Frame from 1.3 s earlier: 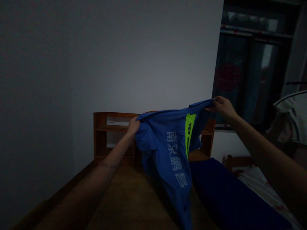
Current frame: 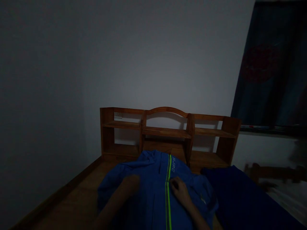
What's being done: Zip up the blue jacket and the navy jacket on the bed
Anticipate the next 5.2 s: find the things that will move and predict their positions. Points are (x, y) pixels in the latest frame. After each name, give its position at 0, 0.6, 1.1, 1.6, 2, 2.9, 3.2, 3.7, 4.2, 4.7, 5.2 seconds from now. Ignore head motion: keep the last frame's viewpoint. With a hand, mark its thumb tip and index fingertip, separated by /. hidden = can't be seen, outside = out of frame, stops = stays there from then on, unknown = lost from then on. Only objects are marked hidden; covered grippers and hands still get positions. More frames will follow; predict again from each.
blue jacket with neon stripe: (158, 190) (155, 188) (159, 185) (158, 192) (158, 193) (158, 194) (158, 194) (159, 196) (157, 200) stops
left hand: (137, 181)/(138, 184) (147, 167)/(149, 168) (167, 180)/(168, 178) (168, 185)/(168, 182) (167, 184)/(167, 181) (167, 184)/(168, 181) (167, 185)/(168, 181) (168, 182)/(168, 182) (168, 182)/(169, 181) (163, 178)/(162, 173) (155, 187)/(154, 185)
right hand: (173, 181)/(169, 180) (172, 185)/(171, 181) (173, 183)/(171, 182) (171, 183)/(170, 183) (172, 182)/(172, 182) (171, 186)/(172, 184) (170, 185)/(172, 183) (170, 183)/(172, 182) (171, 180)/(172, 181) (177, 178)/(178, 179) (173, 179)/(173, 174)

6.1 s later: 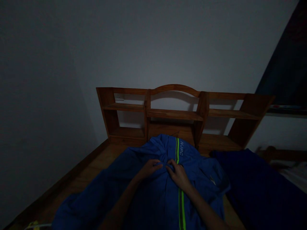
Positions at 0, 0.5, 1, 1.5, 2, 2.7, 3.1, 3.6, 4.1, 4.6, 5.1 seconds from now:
blue jacket with neon stripe: (162, 184) (162, 184) (162, 185) (163, 185) (168, 181) (164, 185) stops
left hand: (162, 165)/(162, 168) (164, 168)/(163, 167) (163, 167)/(163, 166) (162, 162)/(164, 167) (166, 161)/(167, 157) (164, 161)/(164, 160) (165, 163)/(164, 163) (167, 165)/(166, 163) (166, 166)/(166, 164) (165, 165)/(166, 163) (167, 167)/(167, 164)
right hand: (169, 167)/(167, 165) (168, 168)/(167, 166) (167, 169)/(166, 166) (168, 167)/(165, 161) (183, 157)/(183, 155) (169, 165)/(170, 158) (171, 165)/(170, 164) (171, 164)/(170, 163) (170, 167)/(169, 165) stops

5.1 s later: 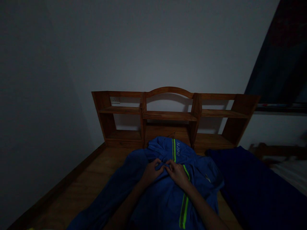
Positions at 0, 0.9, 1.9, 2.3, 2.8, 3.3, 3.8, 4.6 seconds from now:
right hand: (167, 167)/(166, 165) (167, 168)/(165, 167) (172, 162)/(170, 160) (178, 159)/(179, 159) (169, 166)/(168, 157) (167, 165)/(166, 163) stops

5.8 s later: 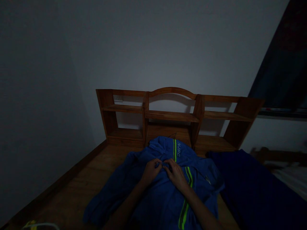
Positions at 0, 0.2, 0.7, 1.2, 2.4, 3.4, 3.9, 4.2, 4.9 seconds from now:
right hand: (167, 167)/(164, 164) (167, 166)/(164, 163) (173, 162)/(170, 159) (175, 163)/(174, 162) (170, 162)/(167, 162) stops

